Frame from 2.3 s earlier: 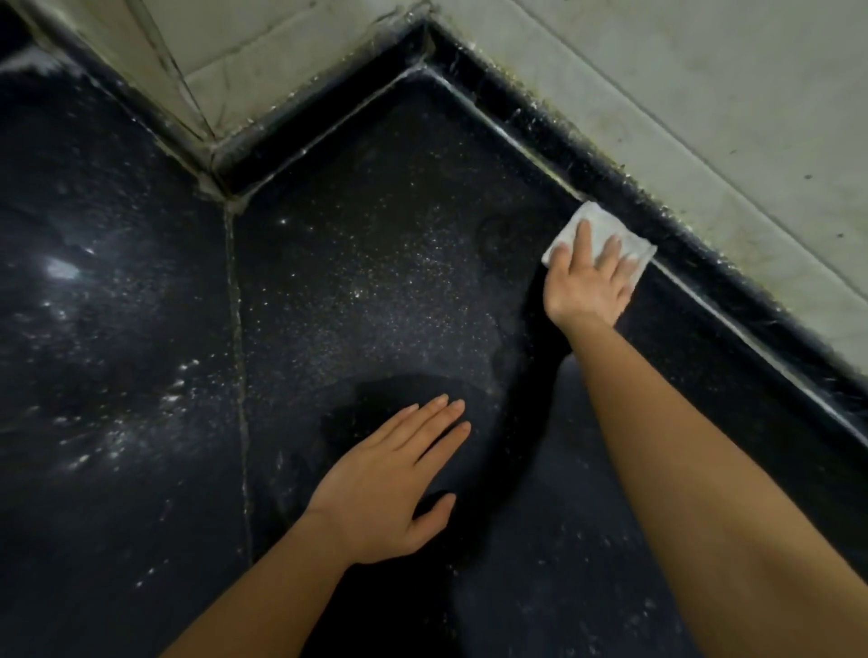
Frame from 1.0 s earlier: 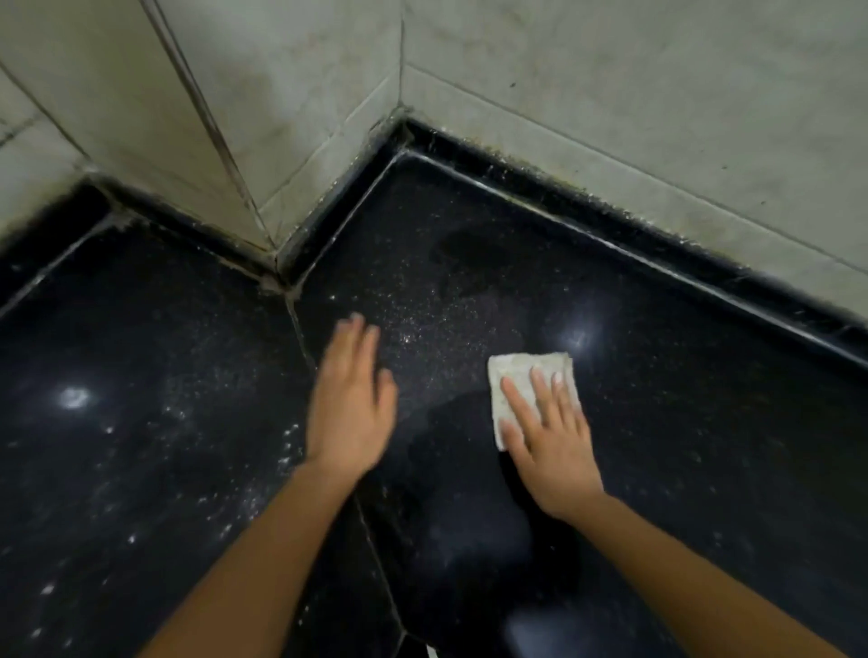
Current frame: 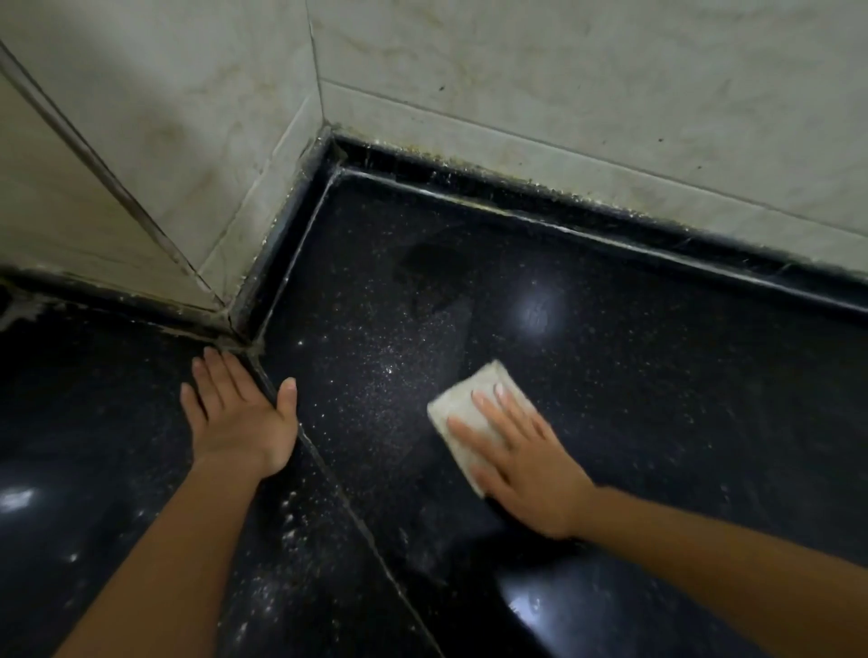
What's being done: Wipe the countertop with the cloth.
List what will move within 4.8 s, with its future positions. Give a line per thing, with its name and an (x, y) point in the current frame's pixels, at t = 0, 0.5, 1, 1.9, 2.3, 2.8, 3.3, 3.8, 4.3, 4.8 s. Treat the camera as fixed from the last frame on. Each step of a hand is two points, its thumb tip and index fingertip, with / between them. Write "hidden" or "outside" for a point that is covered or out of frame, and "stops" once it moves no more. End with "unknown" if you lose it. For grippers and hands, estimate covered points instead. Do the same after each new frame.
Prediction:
folded white cloth: (486, 425) (479, 264) (446, 463) (442, 438) (566, 307) (509, 335) (383, 247) (443, 227) (346, 247) (399, 208)
right hand: (474, 463)/(452, 418) (457, 280)/(458, 248) (459, 508)/(420, 475) (454, 479)/(413, 453) (537, 322)/(543, 290) (501, 360)/(489, 330) (360, 266)/(353, 234) (414, 237)/(429, 210) (326, 271)/(314, 238) (379, 231)/(377, 202)

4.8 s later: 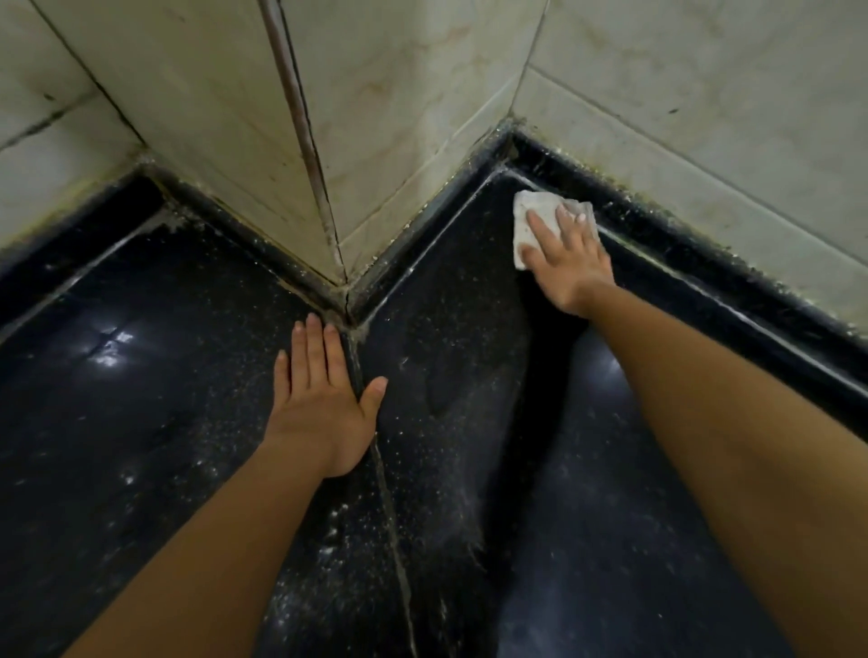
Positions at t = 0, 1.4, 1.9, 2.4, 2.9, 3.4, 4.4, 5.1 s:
folded white cloth: (555, 231) (450, 392) (407, 379) (476, 632) (528, 522) outside outside (324, 452)
left hand: (382, 369)/(326, 319) (381, 370)/(330, 321) (382, 366)/(331, 322) (398, 410)/(335, 358) outside outside outside outside
right hand: (524, 249)/(531, 215) (433, 431)/(417, 377) (390, 415)/(374, 363) outside/(429, 622) (493, 560)/(480, 491) outside outside (301, 488)/(285, 430)

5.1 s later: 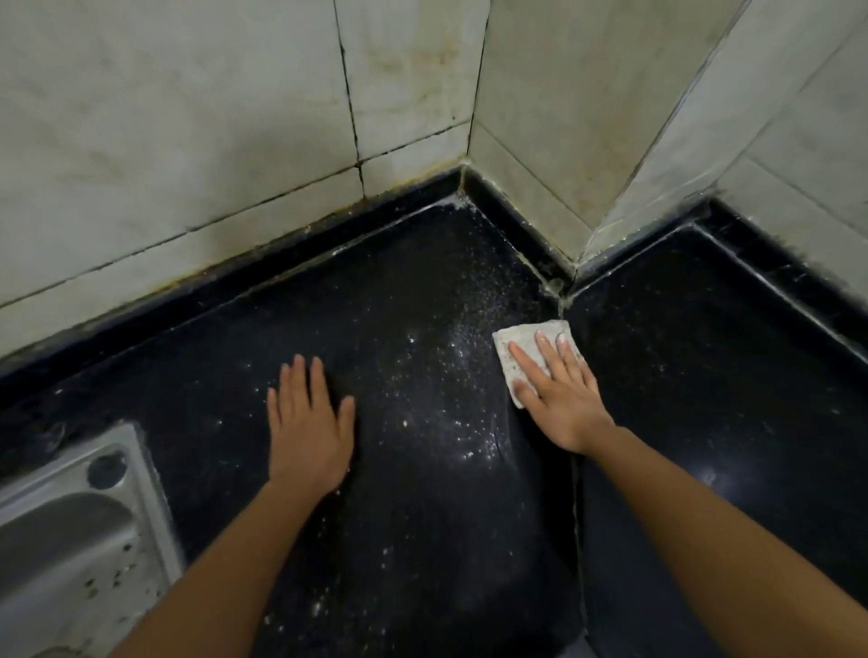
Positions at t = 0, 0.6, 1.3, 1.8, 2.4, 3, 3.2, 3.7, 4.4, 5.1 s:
folded white cloth: (538, 362) (542, 369) (502, 340) (479, 282) (460, 233) (470, 246) (444, 223) (450, 239) (470, 249) (473, 442)
left hand: (345, 393)/(308, 355) (330, 337)/(283, 312) (333, 334)/(288, 309) (332, 333)/(287, 308) (331, 332)/(285, 307) (329, 331)/(283, 304) (328, 330)/(283, 305) (328, 329)/(282, 304) (330, 331)/(284, 307) (316, 376)/(277, 348)
right hand: (518, 379)/(513, 342) (527, 389)/(521, 352) (483, 359)/(480, 323) (451, 298)/(457, 267) (434, 248)/(442, 220) (444, 260)/(450, 233) (415, 233)/(432, 207) (429, 251)/(432, 228) (450, 268)/(450, 239) (463, 480)/(442, 434)

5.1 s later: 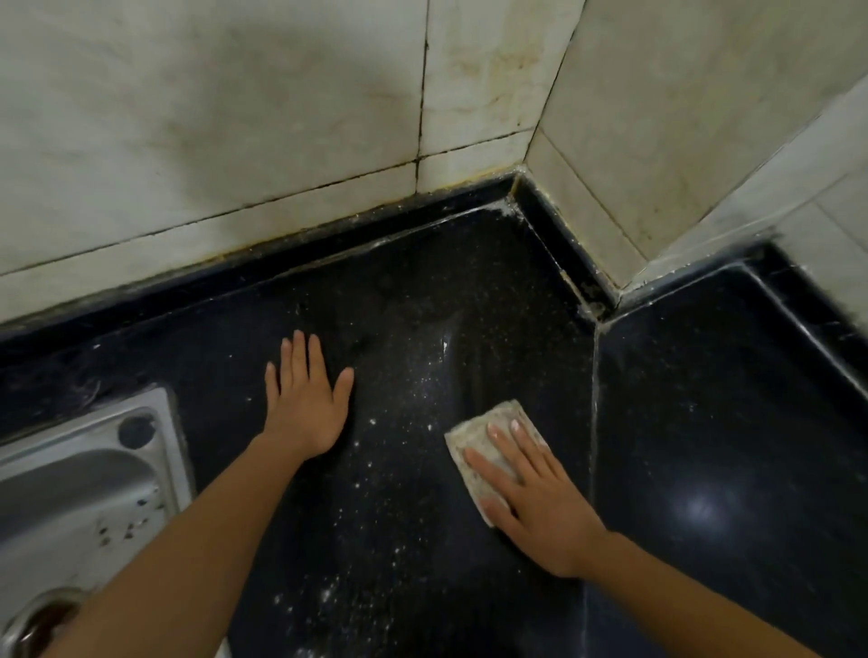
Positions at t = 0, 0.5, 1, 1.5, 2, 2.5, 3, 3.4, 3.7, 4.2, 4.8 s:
folded white cloth: (498, 459) (452, 307) (434, 411) (436, 270) (401, 408) (396, 271) (415, 374) (343, 291) (313, 333) (277, 338) (509, 380)
left hand: (350, 370)/(313, 335) (267, 425)/(212, 395) (268, 424)/(214, 393) (267, 420)/(212, 392) (269, 424)/(215, 393) (265, 418)/(210, 392) (265, 418)/(208, 392) (265, 416)/(208, 391) (268, 416)/(208, 391) (267, 420)/(208, 392) (265, 455)/(208, 419)
right hand: (484, 495)/(467, 445) (427, 327)/(427, 289) (423, 445)/(406, 398) (412, 289)/(416, 255) (392, 444)/(368, 402) (373, 291)/(371, 258) (421, 406)/(389, 376) (317, 312)/(316, 274) (311, 353)/(284, 325) (257, 362)/(241, 323) (487, 402)/(488, 361)

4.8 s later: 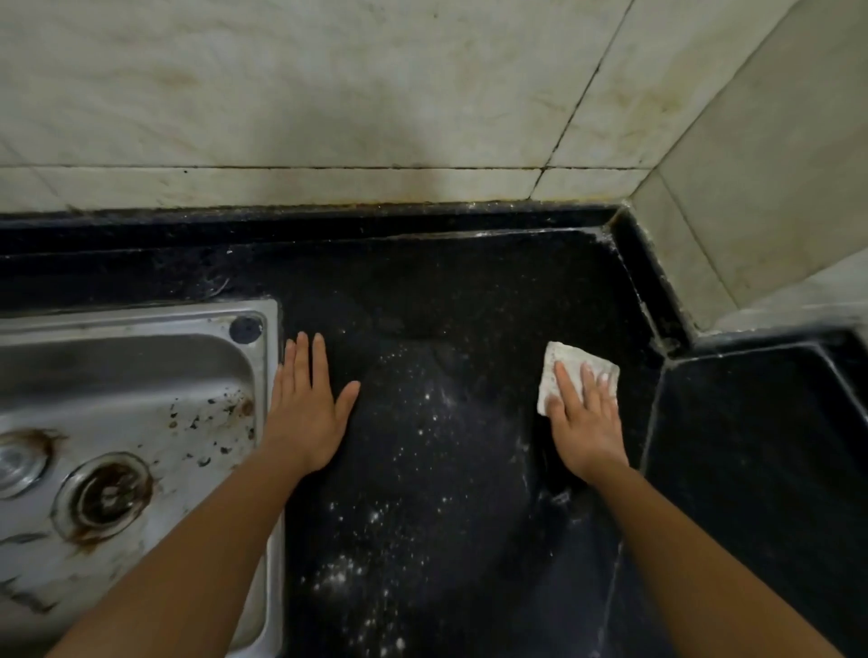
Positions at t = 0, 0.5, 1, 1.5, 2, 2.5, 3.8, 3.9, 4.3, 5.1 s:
folded white cloth: (578, 381) (573, 528) (557, 490) (526, 465) (625, 548) (437, 619) (540, 379) (539, 367) (447, 553) (434, 464)
left hand: (353, 379)/(313, 334) (302, 584)/(260, 522) (294, 585)/(265, 524) (296, 588)/(267, 524) (293, 590)/(262, 527) (291, 584)/(261, 526) stops
right hand: (553, 395)/(560, 360) (547, 549)/(543, 495) (534, 511)/(530, 461) (500, 484)/(499, 436) (596, 560)/(597, 505) outside/(399, 586) (514, 393)/(522, 360) (513, 379)/(522, 348) (435, 592)/(414, 541) (414, 497)/(402, 450)

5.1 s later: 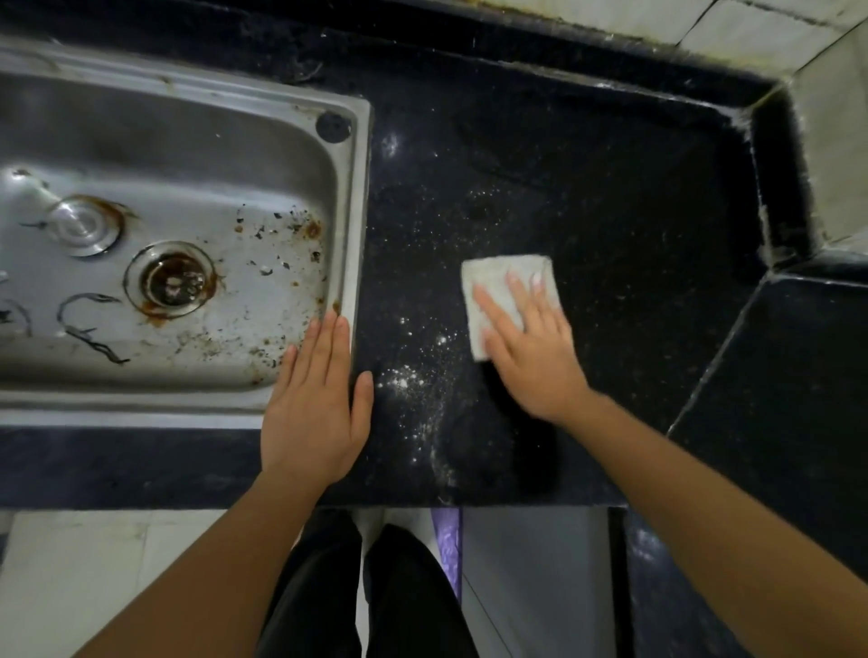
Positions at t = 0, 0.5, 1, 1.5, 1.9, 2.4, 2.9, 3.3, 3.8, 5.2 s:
folded white cloth: (511, 305) (576, 190) (473, 310) (519, 152) (435, 295) (483, 97) (416, 187) (445, 330) (479, 361) (521, 417)
left hand: (367, 372)/(339, 317) (364, 371)/(338, 317) (365, 373)/(337, 317) (365, 372)/(337, 317) (366, 372)/(338, 317) (366, 373)/(337, 321) (366, 371)/(338, 319) (352, 389)/(337, 328) (325, 423)/(320, 351) (324, 419)/(319, 357)
right hand: (486, 331)/(479, 287) (548, 203)/(560, 172) (455, 342)/(440, 294) (490, 165)/(500, 133) (432, 333)/(402, 292) (451, 110)/(462, 82) (395, 209)/(377, 171) (434, 357)/(419, 311) (440, 369)/(454, 325) (491, 428)/(509, 381)

